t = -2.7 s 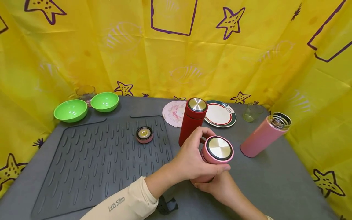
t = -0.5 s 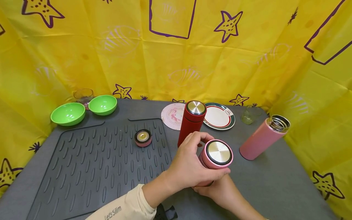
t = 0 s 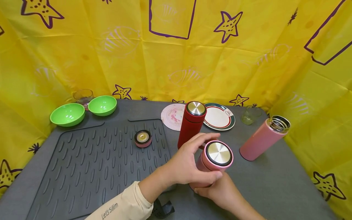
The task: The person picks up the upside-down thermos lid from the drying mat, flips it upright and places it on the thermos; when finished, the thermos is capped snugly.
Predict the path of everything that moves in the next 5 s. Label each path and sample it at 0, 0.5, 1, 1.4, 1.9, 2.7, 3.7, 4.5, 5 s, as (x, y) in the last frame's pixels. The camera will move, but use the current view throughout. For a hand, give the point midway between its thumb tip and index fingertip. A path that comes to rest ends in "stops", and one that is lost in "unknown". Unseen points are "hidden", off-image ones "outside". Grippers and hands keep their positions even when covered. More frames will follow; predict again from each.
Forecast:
pink thermos: (206, 170) (205, 171) (206, 171) (206, 171) (206, 171) (206, 171) (224, 145) (228, 135) (228, 136)
pink lid with steel top: (218, 156) (218, 157) (217, 157) (218, 156) (217, 156) (217, 157) (235, 128) (241, 116) (242, 117)
left hand: (219, 156) (219, 159) (219, 160) (221, 158) (220, 158) (218, 157) (137, 145) (138, 142) (141, 139)
right hand: (195, 183) (195, 182) (194, 184) (196, 181) (196, 182) (196, 182) (213, 158) (219, 144) (227, 154)

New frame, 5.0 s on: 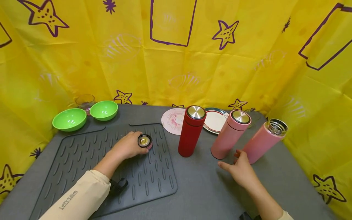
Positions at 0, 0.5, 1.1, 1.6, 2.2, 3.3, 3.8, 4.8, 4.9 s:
pink lid with steel top: (145, 142) (160, 159) (181, 180) (184, 170) (169, 155) (165, 148) (176, 147) (220, 163) (221, 164)
pink thermos: (263, 141) (263, 141) (263, 141) (263, 141) (263, 141) (257, 157) (230, 177) (207, 188) (206, 189)
left hand: (142, 143) (159, 163) (184, 184) (185, 176) (169, 160) (165, 152) (177, 151) (221, 168) (221, 169)
right hand: (227, 157) (196, 174) (180, 182) (187, 174) (259, 149) (244, 168) (217, 189) (194, 189) (194, 189)

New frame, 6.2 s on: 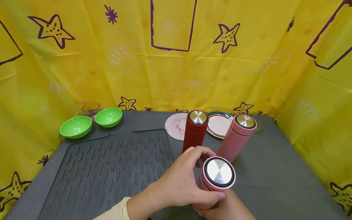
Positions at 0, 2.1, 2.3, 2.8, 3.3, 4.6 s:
pink thermos: (208, 197) (209, 194) (208, 194) (209, 193) (208, 193) (207, 189)

